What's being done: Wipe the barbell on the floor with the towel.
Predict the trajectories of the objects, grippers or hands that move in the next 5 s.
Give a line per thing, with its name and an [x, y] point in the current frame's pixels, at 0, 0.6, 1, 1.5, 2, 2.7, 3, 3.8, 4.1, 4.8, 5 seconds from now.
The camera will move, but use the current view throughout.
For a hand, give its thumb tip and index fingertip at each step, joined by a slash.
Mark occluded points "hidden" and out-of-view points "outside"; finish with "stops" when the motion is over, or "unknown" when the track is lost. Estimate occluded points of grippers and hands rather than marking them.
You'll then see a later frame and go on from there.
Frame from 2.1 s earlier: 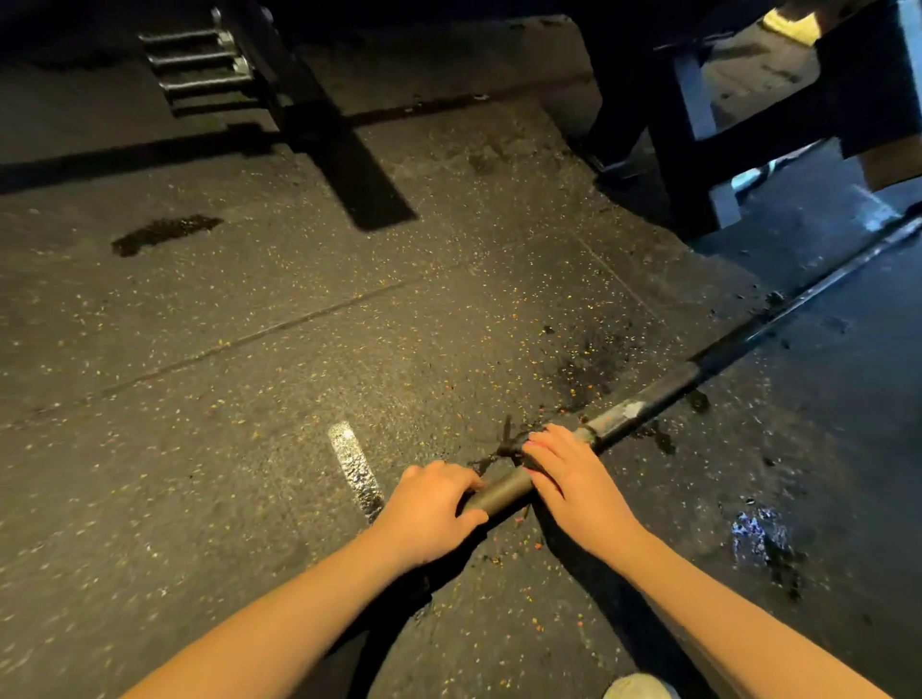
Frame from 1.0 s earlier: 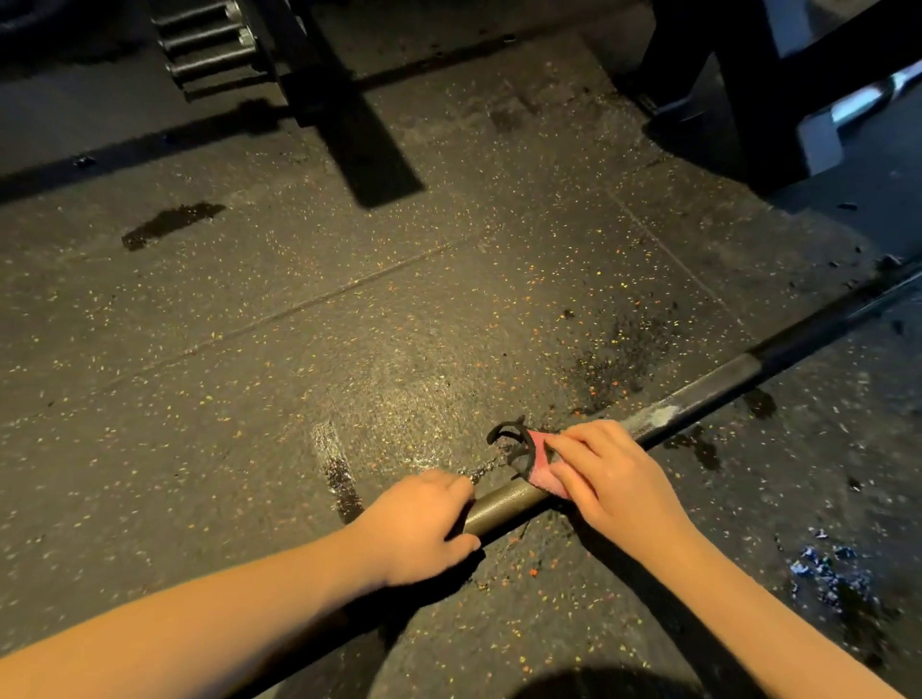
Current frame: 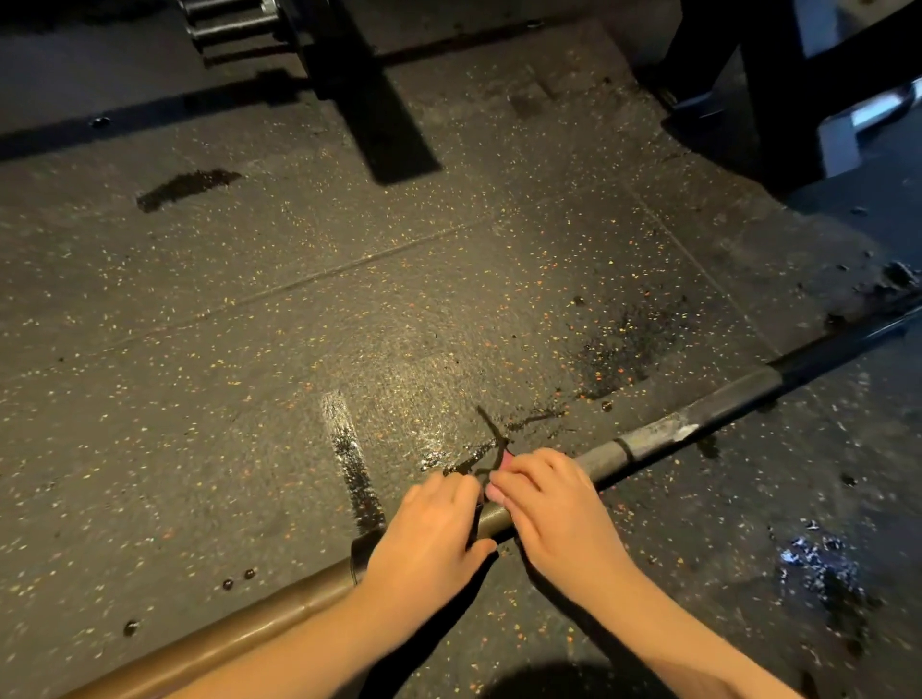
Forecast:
pink towel with dark trim: [500, 473] [576, 441] [568, 447] [593, 431] [668, 426] [535, 451] [495, 468] [576, 435] [582, 423] [672, 379] [608, 419]
long straight dark barbell: [876, 329] [856, 328] [850, 333] [859, 326] [871, 325] [862, 323] [863, 321] [859, 313] stops
left hand: [505, 529]/[486, 493] [487, 572]/[473, 537] [486, 564]/[472, 529] [490, 530]/[474, 505] [493, 526]/[476, 501] [492, 523]/[475, 496] [490, 528]/[470, 504] [539, 511]/[534, 475] [537, 505]/[534, 470] [578, 481]/[572, 450] [578, 480]/[571, 447]
right hand: [502, 489]/[498, 482] [580, 449]/[576, 444] [578, 450]/[566, 444] [603, 444]/[587, 433] [613, 453]/[593, 428] [542, 466]/[533, 457] [508, 491]/[494, 481] [584, 446]/[572, 436] [582, 447]/[571, 440] [683, 387]/[664, 388] [620, 428]/[604, 425]

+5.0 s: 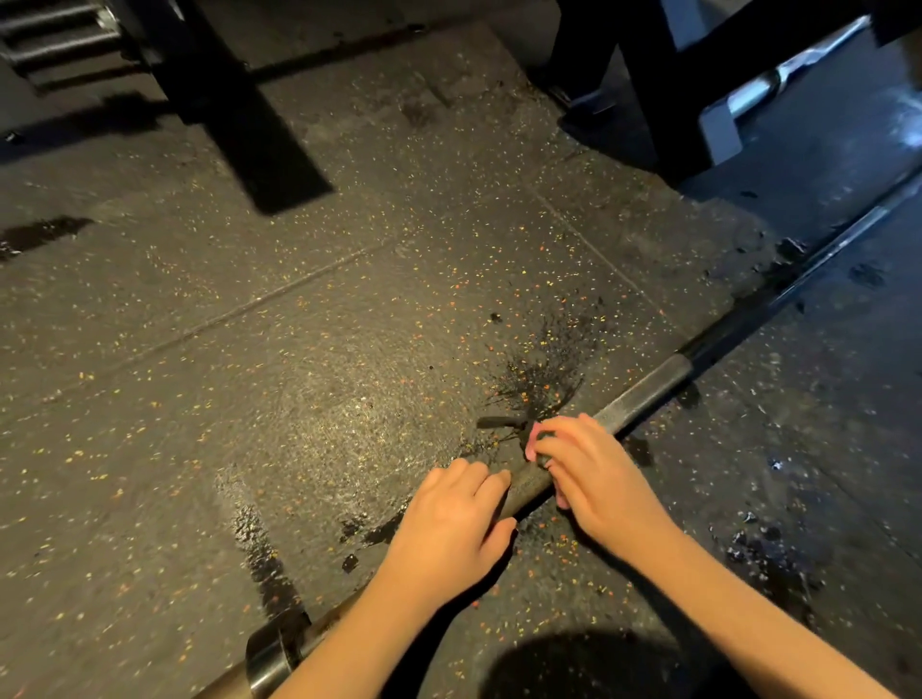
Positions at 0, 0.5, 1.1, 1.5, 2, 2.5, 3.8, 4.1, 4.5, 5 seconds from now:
pink towel with dark trim: [537, 447] [533, 428] [590, 370] [539, 429] [559, 412] [561, 399] [573, 381] [547, 410] [554, 400] [622, 373]
left hand: [513, 521]/[503, 484] [512, 488]/[485, 482] [509, 483]/[480, 483] [505, 482]/[478, 480] [508, 485]/[480, 482] [509, 486]/[482, 482] [507, 483]/[481, 482] [509, 484]/[482, 482] [510, 486]/[483, 483] [525, 513]/[507, 505]
right hand: [549, 457]/[535, 453] [542, 432]/[531, 432] [598, 349]/[592, 392] [549, 400]/[543, 407] [578, 376]/[572, 396] [569, 367]/[572, 391] [588, 368]/[574, 384] [559, 403]/[548, 410] [573, 392]/[560, 405] [636, 370]/[619, 383]

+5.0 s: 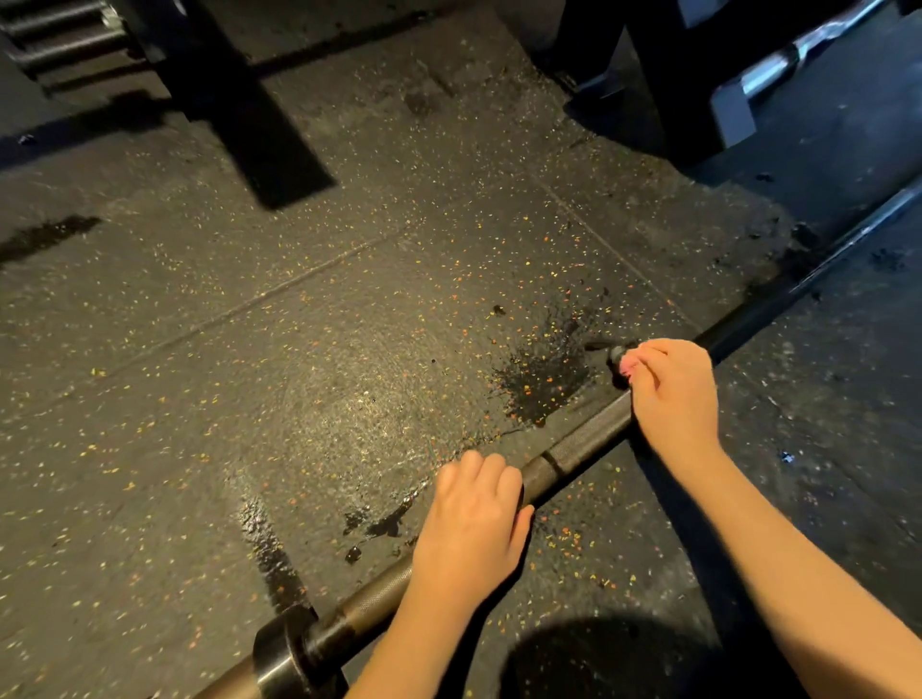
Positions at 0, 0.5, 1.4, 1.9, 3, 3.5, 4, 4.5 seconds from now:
pink towel with dark trim: [627, 365] [571, 432] [531, 404] [520, 388] [582, 317] [574, 326] [636, 299] [668, 272]
long straight dark barbell: [777, 295] [783, 306] [754, 278] [736, 268] [730, 255] [724, 262] [758, 239] [742, 262]
left hand: [527, 506]/[508, 498] [532, 521]/[519, 514] [510, 463]/[476, 464] [499, 445]/[466, 435] [450, 475]/[469, 430] [503, 439]/[533, 374] [530, 407]/[541, 376] [550, 396]/[564, 359]
right hand: [640, 362]/[624, 375] [580, 424]/[567, 440] [542, 413]/[529, 417] [535, 395]/[522, 393] [595, 324]/[574, 329] [586, 352]/[575, 310] [640, 287]/[622, 307] [680, 286]/[656, 289]

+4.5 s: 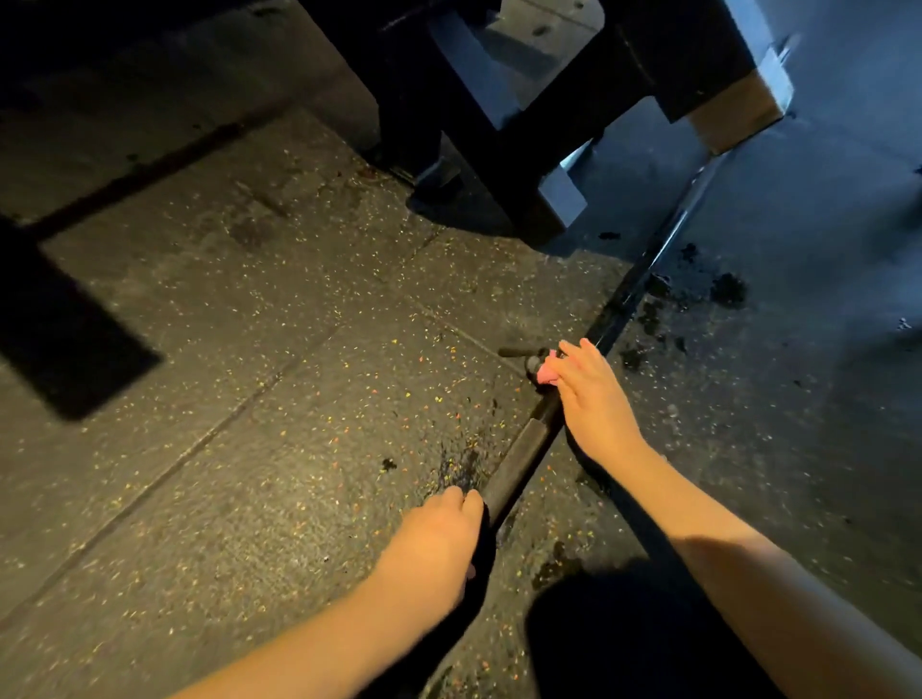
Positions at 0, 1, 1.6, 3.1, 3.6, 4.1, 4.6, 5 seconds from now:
pink towel with dark trim: [547, 370] [499, 453] [604, 534] outside [847, 217] [753, 262] [624, 325] [597, 342]
long straight dark barbell: [611, 323] [595, 347] [598, 340] [598, 340] [598, 340] [598, 340] [583, 331] [584, 333]
left hand: [466, 559]/[471, 504] [473, 546]/[473, 480] [422, 586]/[411, 538] [724, 187]/[655, 235] [747, 353]/[690, 376] [677, 383]/[637, 400] [582, 401]/[534, 388] [574, 405]/[532, 389]
right hand: [563, 383]/[541, 389] [526, 478]/[496, 448] [618, 494]/[596, 471] [890, 27]/outside [819, 198]/[804, 234] [729, 251]/[713, 272] [623, 318]/[619, 334] [602, 337]/[596, 348]

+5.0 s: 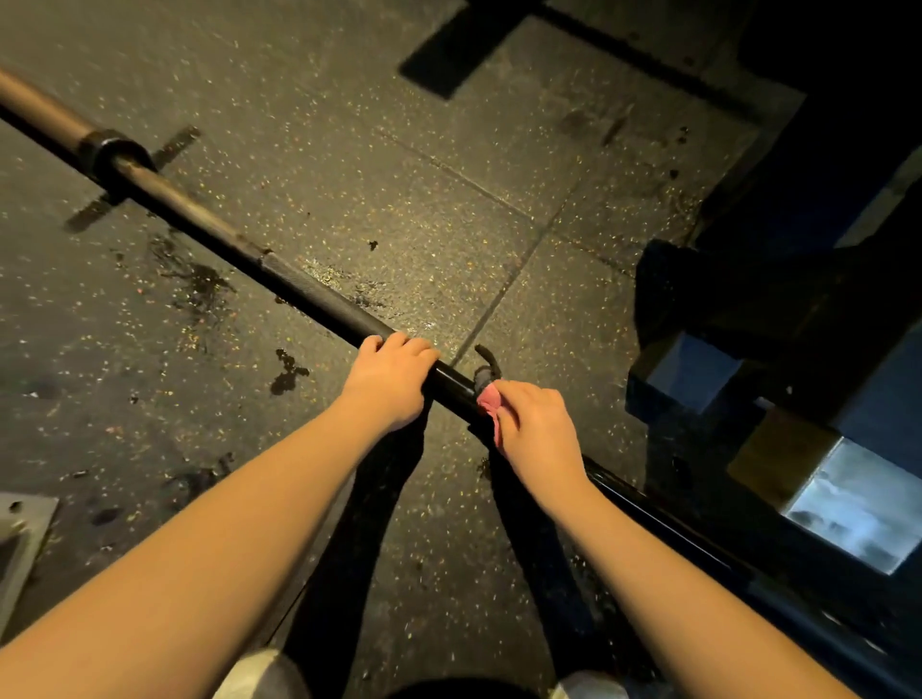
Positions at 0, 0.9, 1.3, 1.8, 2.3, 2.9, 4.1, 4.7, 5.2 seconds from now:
pink towel with dark trim: [491, 404] [463, 442] [500, 480] [483, 502] [488, 505] [496, 492] [525, 521] [516, 513] [539, 528]
long straight dark barbell: [540, 442] [534, 482] [532, 493] [517, 515] [516, 513] [522, 502] [515, 502] stops
left hand: [420, 376]/[439, 344] [390, 394]/[414, 361] [375, 411]/[405, 368] [365, 445]/[385, 395] [387, 450]/[388, 390] [425, 454]/[430, 403] [465, 498]/[473, 431] [472, 505]/[452, 448] [497, 502]/[471, 437]
right hand: [498, 409]/[484, 402] [482, 467]/[479, 419] [520, 513]/[518, 460] [506, 557]/[497, 484] [515, 564]/[502, 488] [514, 546]/[513, 474] [538, 577]/[542, 503] [527, 568]/[531, 488] [543, 580]/[557, 500]

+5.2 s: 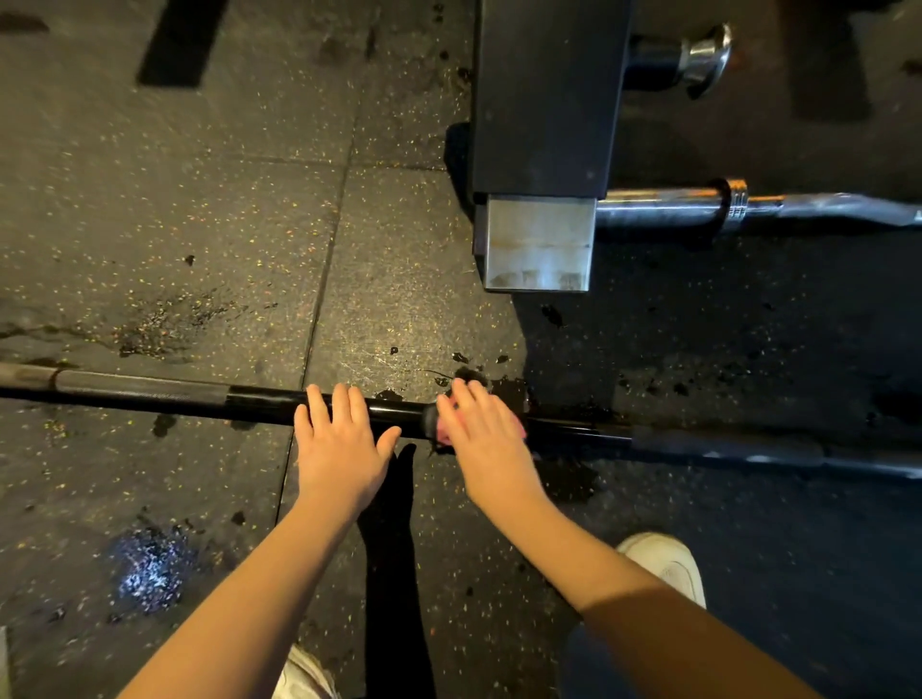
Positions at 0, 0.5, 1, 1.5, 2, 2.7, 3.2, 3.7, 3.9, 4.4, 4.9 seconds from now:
pink towel with dark trim: [444, 425] [487, 423] [514, 413] [498, 436] [585, 453] [529, 446] [528, 450] [588, 448] [670, 448] [688, 434] [663, 416]
long straight dark barbell: [431, 419] [431, 412] [431, 397] [426, 425] [412, 430] [427, 428] [421, 432] [419, 424] [424, 420] [429, 406] [439, 388]
left hand: [393, 422]/[349, 380] [445, 434]/[410, 370] [446, 412]/[414, 354] [431, 463]/[395, 417] [440, 443]/[422, 395] [489, 457]/[464, 423] [483, 461]/[460, 422] [560, 466]/[528, 417] [562, 454]/[526, 402] [589, 458]/[556, 407] [587, 420]/[583, 352]
right hand: [469, 465]/[446, 394] [515, 457]/[491, 399] [537, 439]/[520, 386] [539, 497]/[504, 428] [609, 483]/[587, 413] [553, 475]/[536, 414] [546, 474]/[534, 419] [609, 467]/[599, 409] [691, 476]/[683, 417] [703, 457]/[699, 404] [686, 439]/[676, 386]

